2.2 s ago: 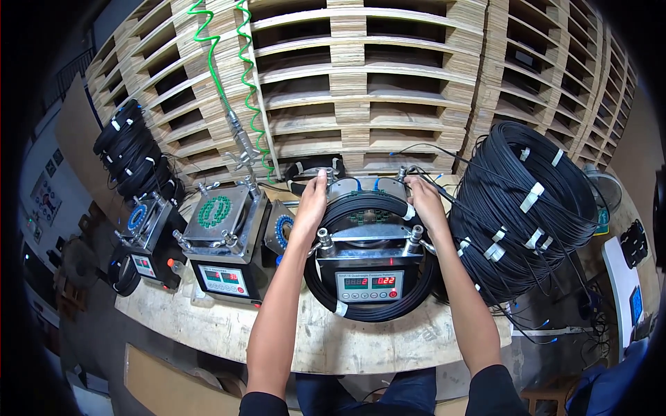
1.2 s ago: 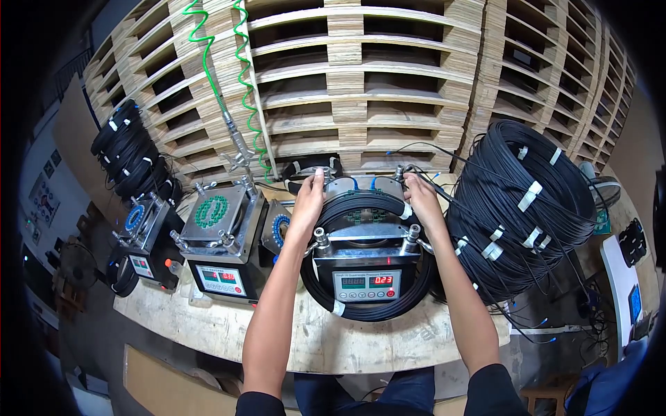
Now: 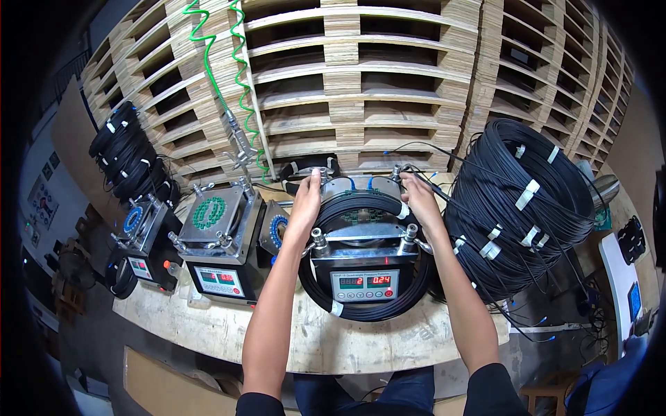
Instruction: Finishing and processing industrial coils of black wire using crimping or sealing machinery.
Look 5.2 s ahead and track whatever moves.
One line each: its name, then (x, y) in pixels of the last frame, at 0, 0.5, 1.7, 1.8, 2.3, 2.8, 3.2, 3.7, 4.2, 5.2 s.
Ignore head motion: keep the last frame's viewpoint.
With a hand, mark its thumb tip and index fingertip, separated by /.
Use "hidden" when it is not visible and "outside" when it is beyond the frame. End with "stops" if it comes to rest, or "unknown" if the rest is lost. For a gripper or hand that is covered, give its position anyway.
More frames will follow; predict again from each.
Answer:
left hand: (316, 171)/(316, 179) (316, 169)/(315, 177) (316, 169)/(314, 176) (314, 169)/(313, 175) (313, 168)/(307, 177) (315, 169)/(318, 179) (311, 167)/(316, 177) (314, 168)/(319, 177) (315, 169)/(319, 179) (331, 167)/(316, 169)

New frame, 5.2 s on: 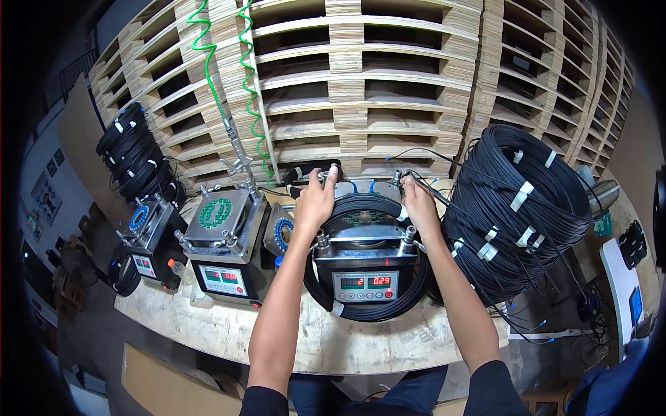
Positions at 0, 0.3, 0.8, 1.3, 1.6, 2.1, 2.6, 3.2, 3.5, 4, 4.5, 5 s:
left hand: (335, 171)/(320, 173) (333, 169)/(320, 171) (326, 167)/(313, 174) (327, 170)/(321, 176) (326, 171)/(320, 177) (327, 171)/(321, 177) (325, 174)/(318, 178) (323, 176)/(316, 180) (327, 175)/(320, 179) (321, 175)/(312, 176) (320, 165)/(328, 170) (324, 164)/(330, 165)
right hand: (408, 178)/(404, 184) (407, 174)/(405, 184) (407, 172)/(399, 182) (408, 176)/(400, 182) (410, 177)/(399, 180) (410, 176)/(409, 184) (406, 166)/(406, 174) (398, 169)/(399, 179) (387, 174)/(391, 171) (400, 169)/(397, 170) (407, 186)/(405, 180) (406, 187)/(402, 184)

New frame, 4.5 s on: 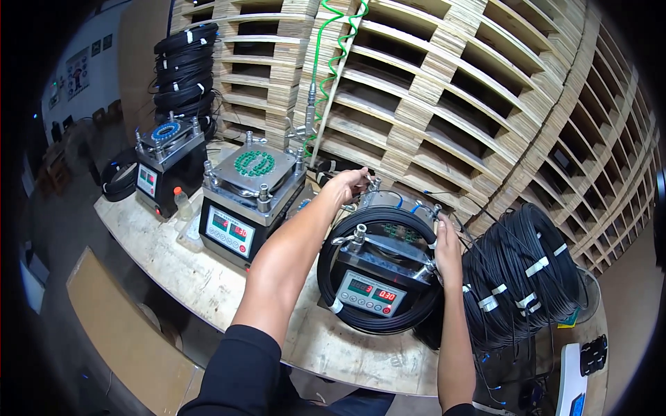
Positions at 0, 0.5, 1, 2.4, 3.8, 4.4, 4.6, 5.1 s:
metal clamp lever: (342, 240) (342, 240) (342, 240) (371, 246) stops
metal clamp lever: (438, 276) (438, 276) hidden hidden (421, 279) (419, 266) stops
left hand: (368, 169)/(373, 177) (371, 170)/(376, 174) (383, 167)/(397, 192) (379, 253)/(373, 246) (368, 245)/(360, 212) (369, 251)/(360, 214) stops
right hand: (444, 223)/(441, 217) (443, 223)/(438, 219) (447, 225)/(445, 220) (442, 224)/(442, 218) (414, 279)/(422, 278) (419, 213)/(423, 207) (412, 209)/(414, 201) (409, 213)/(412, 207)

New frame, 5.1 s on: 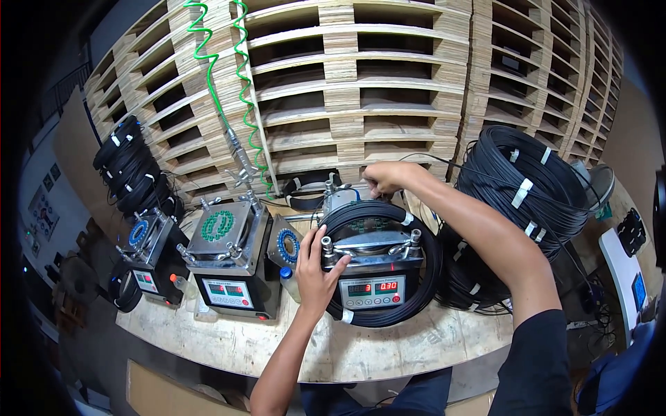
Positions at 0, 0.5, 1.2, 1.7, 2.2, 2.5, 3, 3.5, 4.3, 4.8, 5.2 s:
black cable coil with blue connectors: (375, 263) (373, 263) (373, 263) (376, 263) (374, 263) (371, 265) (373, 262) (372, 256) (379, 277) (374, 368) (371, 366)
left hand: (349, 255)/(325, 228) (357, 199)/(359, 191) (355, 196)/(353, 192) (351, 188)/(358, 199) (353, 195)/(357, 192) (334, 196)/(332, 193) (356, 226)/(345, 182) (348, 215)/(344, 165) (369, 257)/(349, 244) (363, 346)/(351, 329) (348, 343)/(344, 330)
right hand: (377, 197)/(377, 190) (378, 196)/(381, 190) (379, 196)/(381, 191) (381, 189)/(383, 186) (392, 193)/(385, 185) (399, 189)/(395, 182) (395, 224)/(391, 188) (398, 213)/(392, 174) (401, 243)/(400, 223) (394, 341)/(392, 323) (395, 341)/(398, 327)

